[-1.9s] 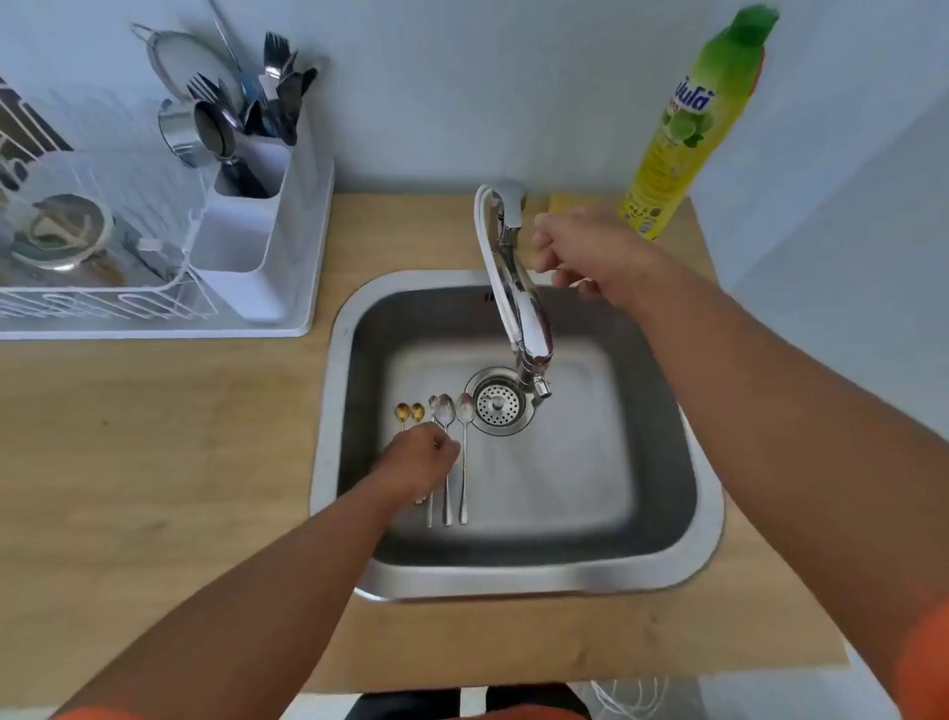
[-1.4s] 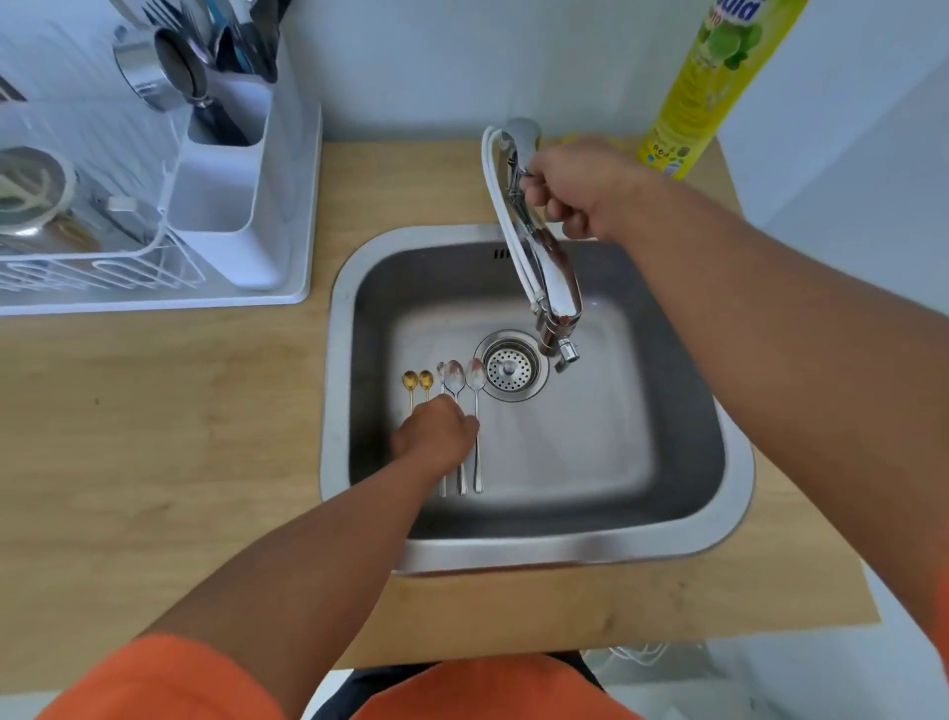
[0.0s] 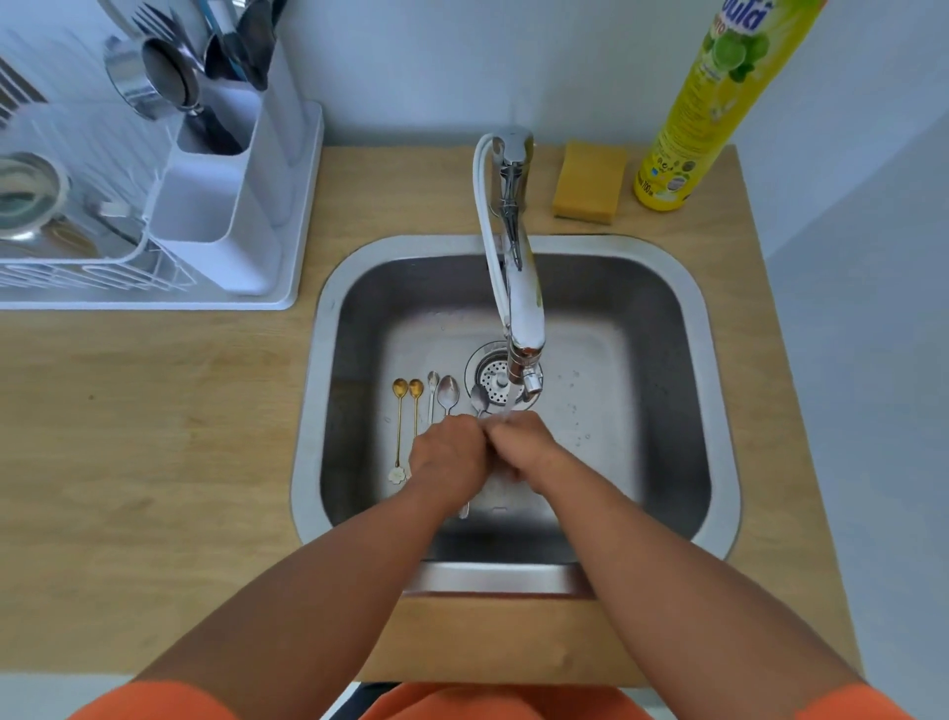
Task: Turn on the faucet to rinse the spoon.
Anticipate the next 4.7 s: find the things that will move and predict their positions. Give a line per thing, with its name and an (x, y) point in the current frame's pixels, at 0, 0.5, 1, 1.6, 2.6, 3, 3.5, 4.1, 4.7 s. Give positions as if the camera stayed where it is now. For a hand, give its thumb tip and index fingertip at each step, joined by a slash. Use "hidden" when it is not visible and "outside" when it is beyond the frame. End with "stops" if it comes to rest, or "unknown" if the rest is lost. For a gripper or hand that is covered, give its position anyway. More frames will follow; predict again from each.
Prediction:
long silver spoon: (473, 445) (470, 435) (495, 446) (530, 456) (551, 449) (552, 452) (551, 453) (545, 453) (541, 457)
left hand: (473, 440)/(467, 447) (457, 463)/(442, 471) (462, 425)/(451, 445) (497, 377)/(502, 388) (496, 397)/(509, 409) (491, 392)/(518, 416) (495, 393)/(527, 404) (515, 420)/(506, 409) (494, 410)/(504, 402)
right hand: (484, 430)/(478, 439) (467, 411)/(482, 422) (488, 435)/(504, 450) (524, 436)/(521, 450) (548, 441)/(541, 456) (545, 447)/(543, 461) (540, 445)/(534, 460) stops

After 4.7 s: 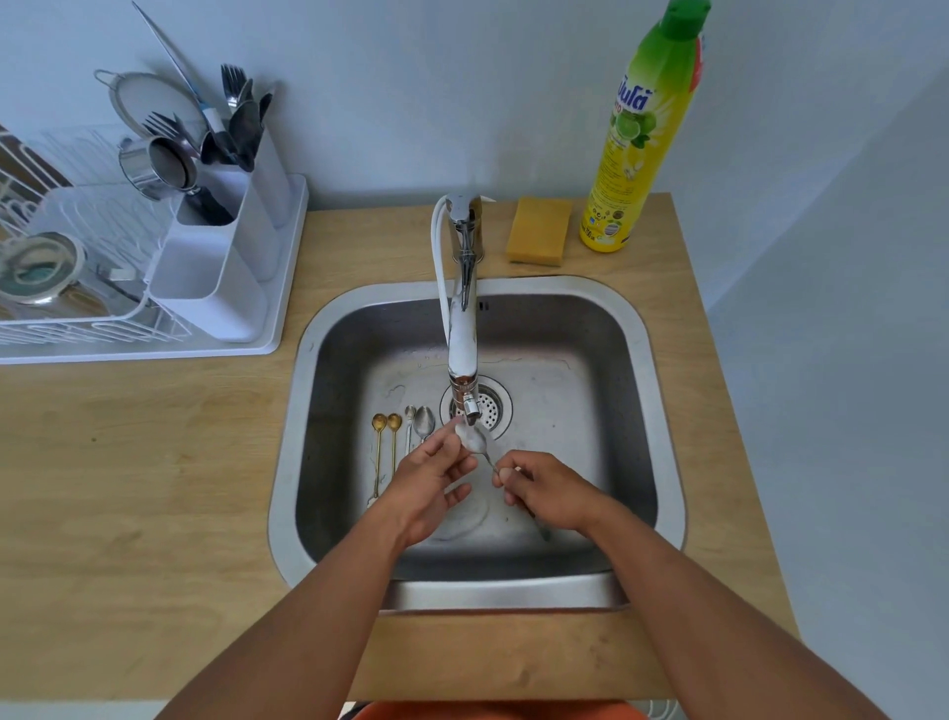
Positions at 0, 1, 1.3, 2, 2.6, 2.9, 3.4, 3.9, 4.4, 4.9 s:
long silver spoon: (503, 480) (498, 492) (476, 477) (459, 471) (458, 462) (474, 452) (515, 437) (511, 444) (507, 448) (513, 477)
long silver spoon: (424, 432) (424, 432) (424, 432) (424, 432) (424, 432) (424, 432) (424, 432) (415, 454) (416, 462) (444, 467)
left hand: (459, 437)/(470, 430) (439, 415)/(464, 433) (458, 447)/(468, 456) (464, 445)/(479, 460) (466, 441)/(476, 454) (474, 440)/(487, 452) (433, 458)/(438, 464) (420, 446)/(419, 454) (424, 456)/(418, 474) (441, 457)/(436, 476)
right hand: (502, 470)/(496, 488) (494, 470)/(486, 487) (477, 445)/(477, 455) (472, 434)/(469, 437) (473, 431)/(467, 436) (477, 422)/(472, 429) (523, 419)/(521, 429) (526, 434)/(522, 442) (517, 433)/(527, 445) (487, 438)/(483, 445)

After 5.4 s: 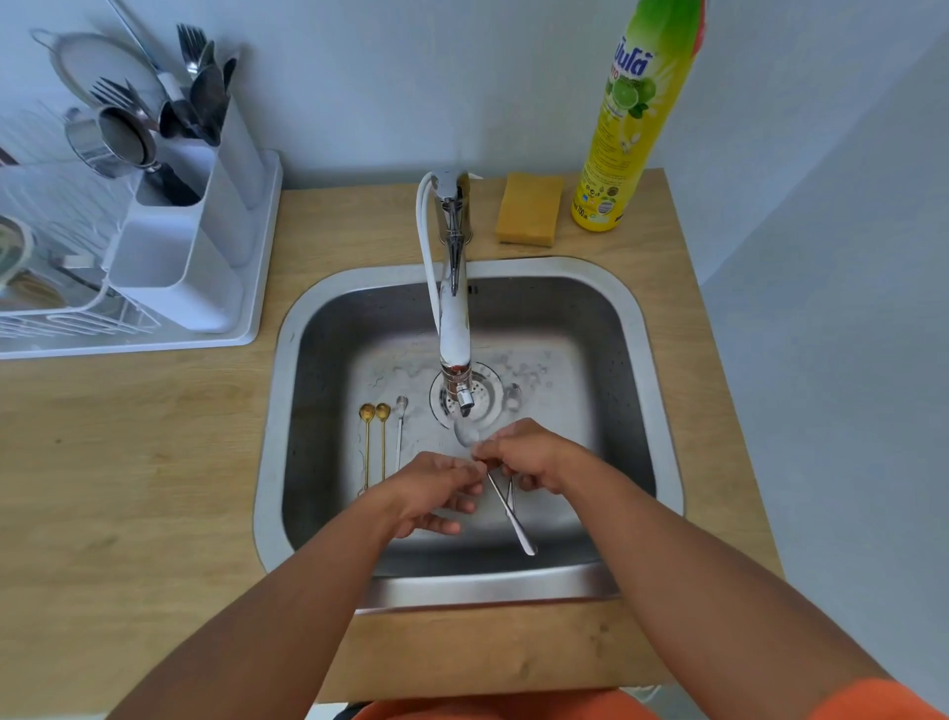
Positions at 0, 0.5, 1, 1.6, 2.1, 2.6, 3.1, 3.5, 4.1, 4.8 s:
long silver spoon: (494, 484) (512, 476) (521, 476) (513, 463) (523, 460) (498, 478) (503, 460) (520, 456) (511, 462) (478, 428)
left hand: (484, 468)/(482, 482) (466, 413)/(466, 429) (459, 411)/(468, 435) (475, 427)/(462, 439) (459, 430)/(475, 430) (460, 408)/(476, 411) (470, 430)/(455, 420) (450, 423)/(459, 424) (450, 413)/(452, 412) (461, 468)/(480, 476)
right hand: (473, 454)/(481, 460) (478, 442)/(497, 459) (483, 445)/(494, 459) (480, 445)/(491, 457) (488, 438)/(497, 452) (472, 447)/(481, 468) (477, 442)/(481, 453) (489, 437)/(489, 449) (480, 441)/(477, 450) (476, 405)/(476, 403)

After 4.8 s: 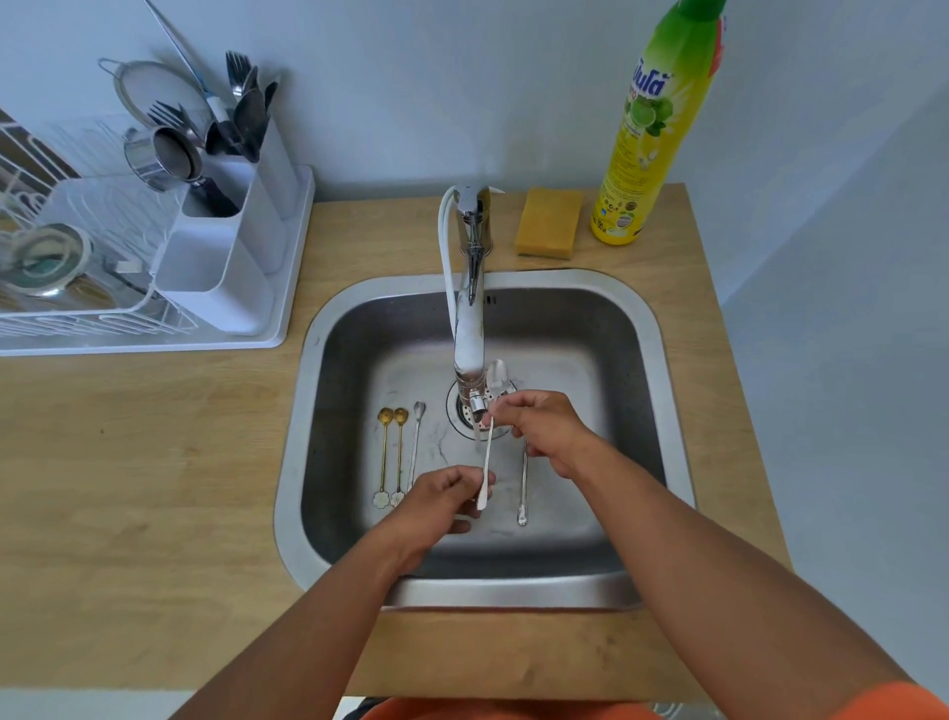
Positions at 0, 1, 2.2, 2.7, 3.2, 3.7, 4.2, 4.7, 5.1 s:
long silver spoon: (491, 435) (483, 439) (554, 460) stops
slim silver spoon with small bowl: (414, 459) (414, 459) (413, 457) (416, 457) (457, 459) (497, 467) (534, 469) (531, 464) (533, 460)
left hand: (474, 473)/(492, 483) (484, 447)/(490, 456) (419, 436)/(421, 437) (413, 443)/(409, 457) (454, 441)/(456, 461) (487, 446)/(490, 455) (467, 429)/(480, 432) (474, 415)/(481, 430) (466, 427)/(486, 430)
right hand: (491, 412)/(491, 411) (490, 411)/(486, 413) (561, 433)/(558, 440) (549, 430)/(554, 440) (504, 434)/(501, 440) (503, 472)/(505, 477) (521, 475)/(522, 480) (522, 467)/(524, 477) (522, 464)/(525, 475)

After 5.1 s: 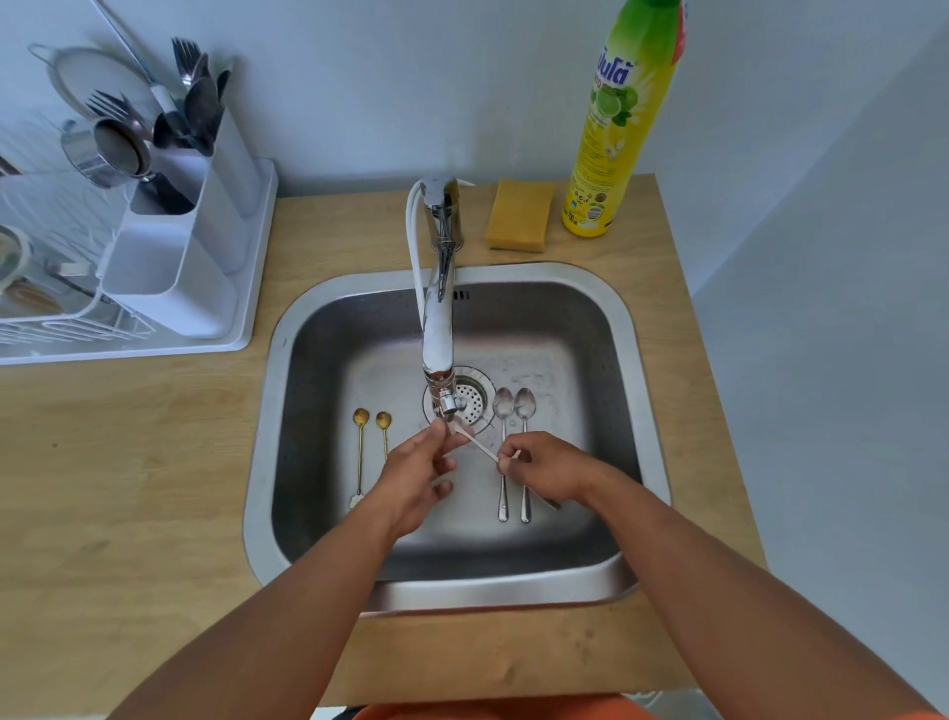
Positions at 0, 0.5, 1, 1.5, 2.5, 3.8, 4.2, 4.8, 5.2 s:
slim silver spoon with small bowl: (500, 462) (495, 472) (498, 464) (495, 468) (464, 437) (474, 425) (462, 439) (471, 437) (541, 455)
left hand: (442, 426)/(463, 428) (448, 422)/(460, 430) (451, 416)/(464, 422) (456, 419)/(468, 411) (444, 438)/(463, 450) (436, 464)/(461, 475) (464, 435)/(471, 453) (448, 471)/(462, 483) (393, 444)/(391, 451)
right hand: (500, 461)/(502, 471) (499, 468)/(496, 484) (513, 463)/(505, 470) (500, 463)/(496, 480) (459, 432)/(461, 435) (491, 390)/(490, 393) (478, 402)/(473, 404) (483, 399)/(479, 405) (545, 417)/(536, 424)

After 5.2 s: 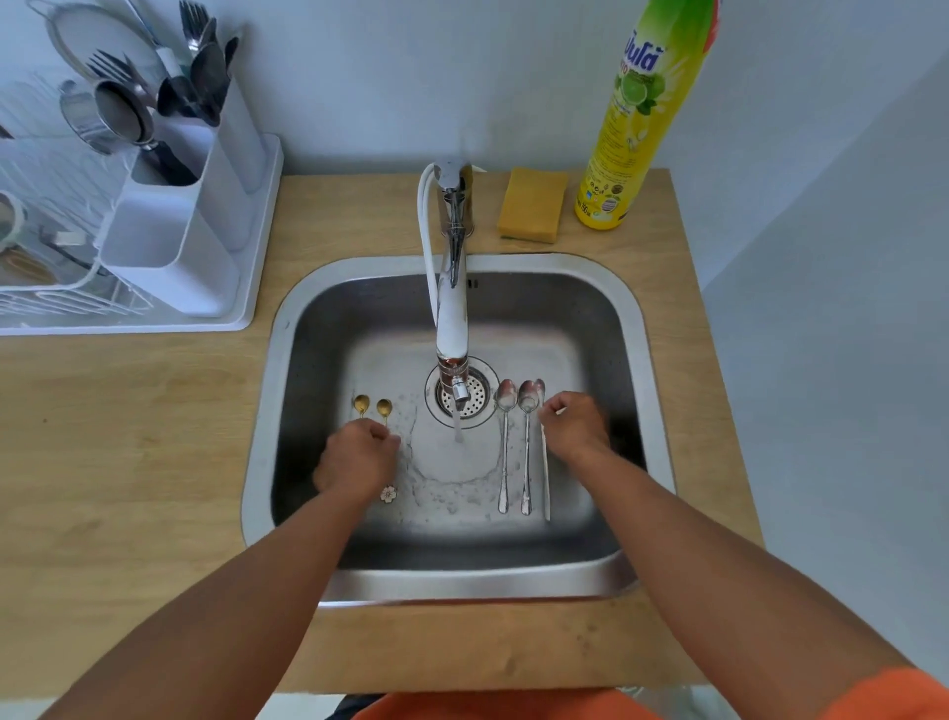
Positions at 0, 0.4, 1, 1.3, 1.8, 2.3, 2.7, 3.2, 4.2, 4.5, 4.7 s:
gold spoon with flower end: (387, 450) (390, 454) (411, 458) (438, 464) (472, 472) (478, 460) (483, 459) (485, 470) (484, 470) (486, 473) (488, 465)
left hand: (394, 432)/(392, 439) (391, 431)/(387, 442) (404, 437)/(405, 468) (437, 442)/(433, 471) (451, 443)/(455, 453) (441, 409)/(451, 416) (451, 409)/(456, 413) (458, 419)/(475, 416) (458, 422)/(472, 423) (461, 415)/(471, 424) (455, 412)/(471, 420)
right hand: (548, 410)/(540, 417) (556, 413)/(546, 421) (544, 407)/(541, 414) (480, 421)/(477, 432) (462, 439)/(467, 457) (466, 442)/(468, 459) (472, 444)/(473, 460) (472, 452)/(473, 474) (470, 446)/(472, 470) (470, 451)/(471, 475) (473, 443)/(472, 467)

